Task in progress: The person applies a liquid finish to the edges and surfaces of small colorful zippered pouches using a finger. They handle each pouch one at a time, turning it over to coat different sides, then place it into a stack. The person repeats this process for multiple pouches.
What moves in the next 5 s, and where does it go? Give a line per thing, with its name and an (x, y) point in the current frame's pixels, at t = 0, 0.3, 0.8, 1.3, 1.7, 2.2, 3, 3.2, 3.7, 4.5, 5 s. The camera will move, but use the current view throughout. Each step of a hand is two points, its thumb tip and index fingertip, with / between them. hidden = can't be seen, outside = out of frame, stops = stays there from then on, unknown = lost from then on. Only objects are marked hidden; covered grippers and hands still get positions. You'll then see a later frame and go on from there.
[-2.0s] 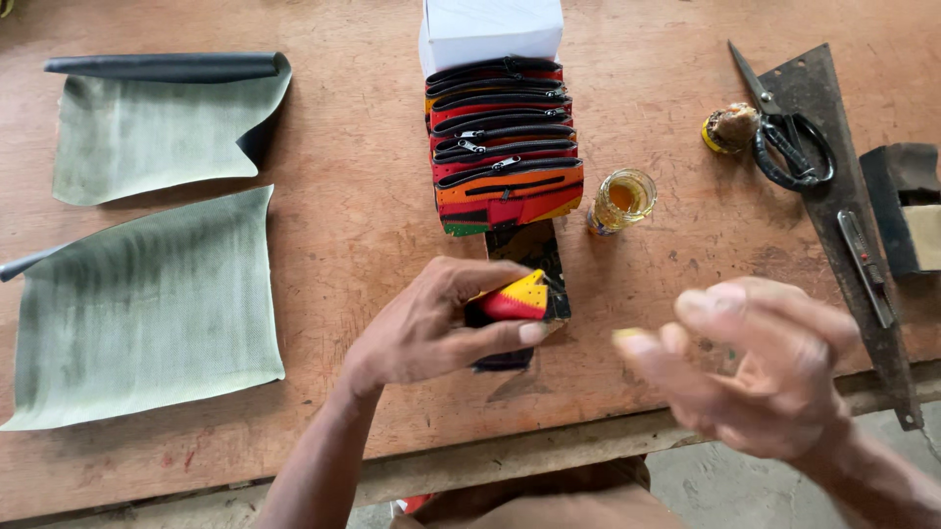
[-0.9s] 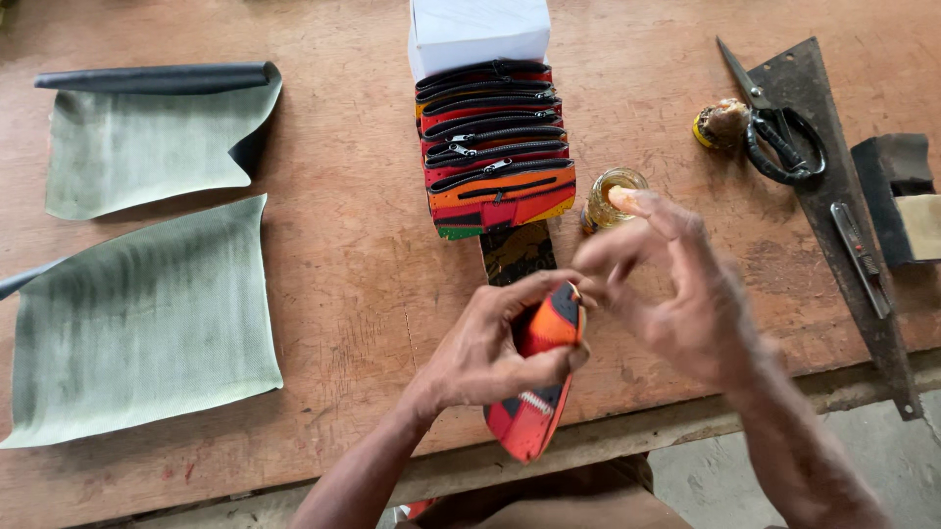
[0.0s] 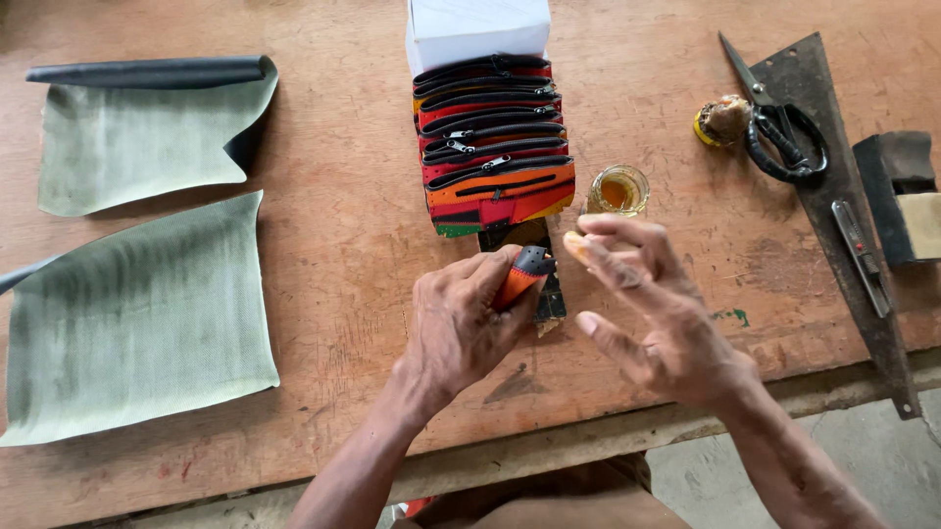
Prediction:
colorful patchwork zippered pouch: (520, 276) (522, 273) (522, 268) (523, 263) (465, 365) (452, 393) (499, 307) (514, 292) (522, 331) (524, 200) (515, 213)
left hand: (534, 291)/(528, 250) (528, 286)/(514, 234) (517, 281)/(506, 217) (517, 279)/(505, 212) (522, 362)/(541, 295) (508, 382)/(533, 364) (506, 269)/(487, 234) (513, 267)/(471, 218) (404, 273)/(464, 261) (509, 233)/(479, 114) (500, 225)/(486, 95)
right hand: (582, 321)/(578, 246) (573, 326)/(561, 253) (604, 286)/(579, 237) (590, 296)/(559, 255) (603, 331)/(563, 307) (610, 304)/(566, 293) (608, 336)/(669, 219) (532, 333)/(576, 230) (554, 333)/(559, 304) (615, 301)/(673, 216) (641, 281)/(706, 199)

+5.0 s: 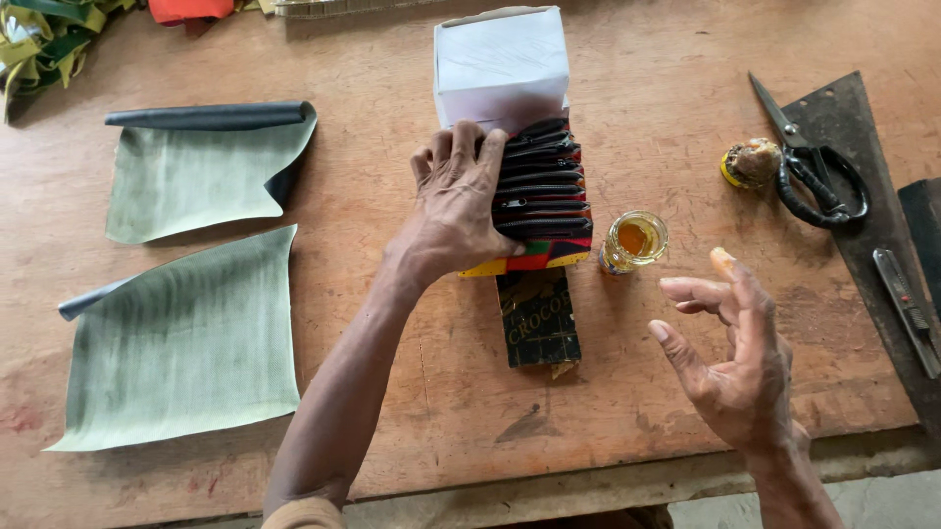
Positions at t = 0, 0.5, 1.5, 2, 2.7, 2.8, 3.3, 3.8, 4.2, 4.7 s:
colorful patchwork zippered pouch: (529, 254) (428, 286) (368, 301) (368, 301) (368, 301) (368, 301) (368, 301) (410, 344) (432, 329) (448, 334)
stack of colorful zippered pouches: (522, 184) (428, 220) (355, 236) (355, 236) (355, 236) (355, 236) (355, 236) (396, 272) (381, 280) (381, 280)
left hand: (515, 265)/(501, 141) (415, 277)/(393, 202) (560, 465)/(558, 447) (505, 357)/(496, 337) (662, 389)/(666, 365) (611, 386)/(613, 366) (400, 289)/(356, 253) (395, 219)/(363, 213) (438, 337)/(417, 276) (437, 327)/(420, 298)
right hand: (656, 329)/(722, 250) (692, 320)/(775, 243) (609, 262)/(692, 190) (597, 269)/(675, 197) (597, 268)/(677, 196) (599, 269)/(681, 192) (598, 270)/(674, 194) (601, 273)/(677, 193) (603, 290)/(678, 198) (644, 311)/(648, 256)

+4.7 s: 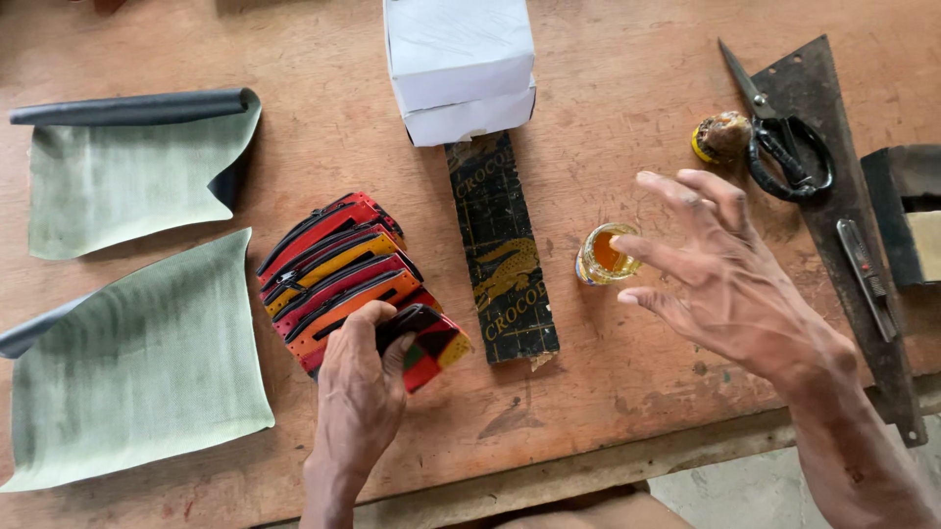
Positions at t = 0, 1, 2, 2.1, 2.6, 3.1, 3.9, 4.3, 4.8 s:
colorful patchwork zippered pouch: (421, 344) (471, 358) (470, 323) (475, 339) (511, 346) (483, 333) (497, 336) (502, 329) (473, 310)
left hand: (408, 338)/(388, 308) (496, 371)/(438, 310) (487, 348)/(488, 284) (467, 358)/(469, 283) (541, 410)/(482, 254) (478, 340)/(474, 261) (497, 344)/(496, 278) (495, 331)/(492, 263) (480, 306)/(463, 241)
right hand: (622, 310)/(624, 251) (663, 314)/(791, 188) (547, 388)/(567, 280) (554, 385)/(577, 271) (544, 351)/(581, 246) (541, 402)/(555, 290) (559, 347)/(560, 284) (547, 367)/(539, 308) (580, 310)/(558, 283)

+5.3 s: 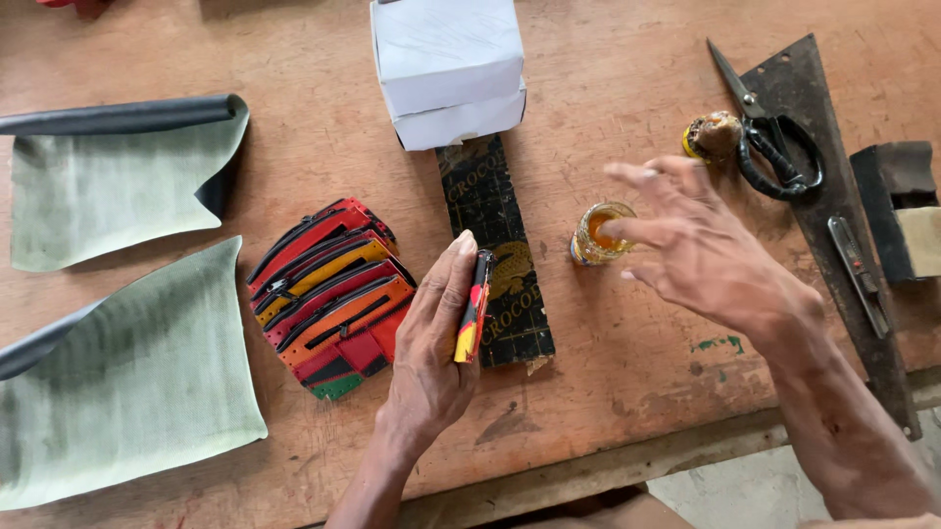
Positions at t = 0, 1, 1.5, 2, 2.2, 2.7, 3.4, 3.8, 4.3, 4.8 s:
colorful patchwork zippered pouch: (473, 307) (502, 317) (493, 320) (489, 314) (488, 311) (494, 314) (501, 321) (447, 304) (441, 304) (434, 304)
left hand: (470, 304)/(465, 241) (496, 329)/(489, 254) (503, 337)/(489, 260) (479, 335)/(481, 256) (482, 329)/(479, 253) (483, 326)/(483, 256) (487, 322)/(493, 261) (465, 315)/(486, 251) unknown
right hand: (621, 280)/(602, 232) (542, 401)/(537, 272) (531, 388)/(520, 294) (537, 354)/(529, 291) (543, 357)/(508, 338) (548, 334)/(519, 283) (551, 335)/(541, 270) (562, 392)/(537, 361) (572, 335)/(552, 288) (573, 360)/(556, 302)

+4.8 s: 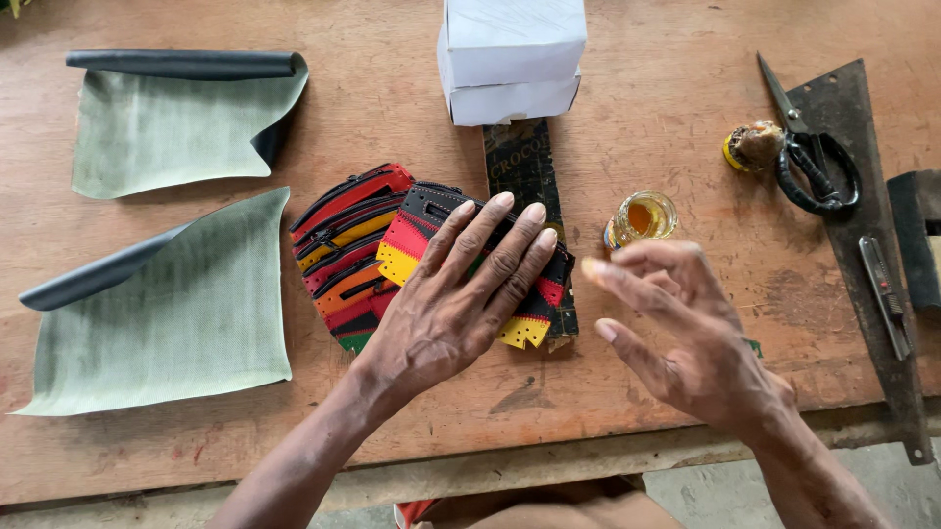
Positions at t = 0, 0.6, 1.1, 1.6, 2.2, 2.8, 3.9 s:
colorful patchwork zippered pouch: (475, 266) (472, 259) (467, 256) (459, 250) (473, 247) (462, 330) (459, 346)
left hand: (508, 294)/(548, 231) (507, 287)/(544, 221) (501, 280)/(538, 210) (492, 273)/(529, 206) (469, 263)/(489, 207) (479, 305)/(476, 295) (511, 344)/(504, 335)
right hand: (601, 339)/(595, 277) (590, 351)/(557, 327) (598, 328)/(562, 293) (589, 340)/(546, 303) (604, 325)/(600, 288) (658, 260)/(686, 223) (578, 344)/(544, 299)

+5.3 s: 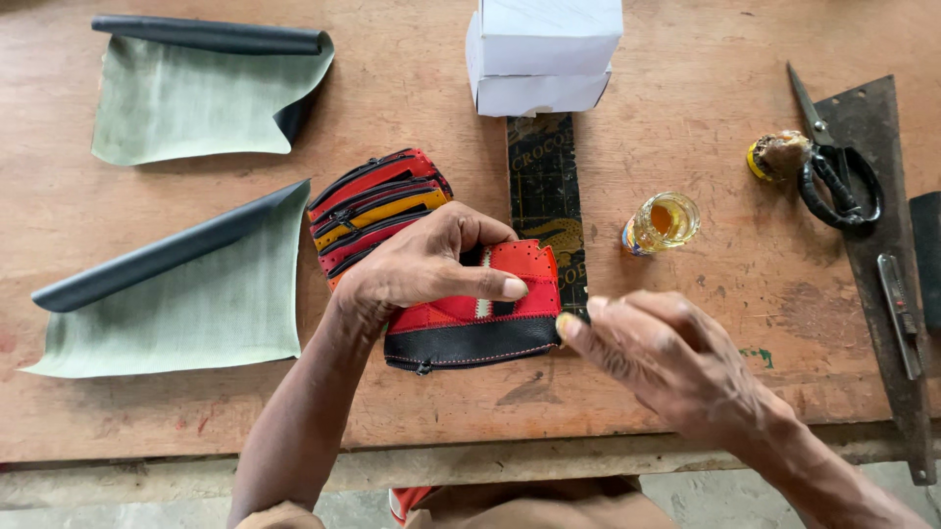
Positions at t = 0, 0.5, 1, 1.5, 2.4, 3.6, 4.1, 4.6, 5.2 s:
colorful patchwork zippered pouch: (473, 309) (474, 307) (476, 307) (473, 288) (525, 332) (516, 306) (531, 322) stops
left hand: (523, 295)/(534, 278) (523, 292)/(532, 276) (522, 291)/(532, 277) (511, 264)/(510, 259) (507, 322)/(508, 309) (505, 307)/(517, 264) (518, 327)/(533, 278) (524, 322)/(536, 273) (522, 320)/(534, 272)
right hand: (599, 346)/(571, 319) (604, 348)/(569, 316) (608, 321)/(570, 280) (595, 362)/(590, 321) (667, 279)/(750, 140) (681, 281)/(693, 233) (595, 359)/(611, 249) (590, 315)/(593, 254) (592, 297)/(596, 237)

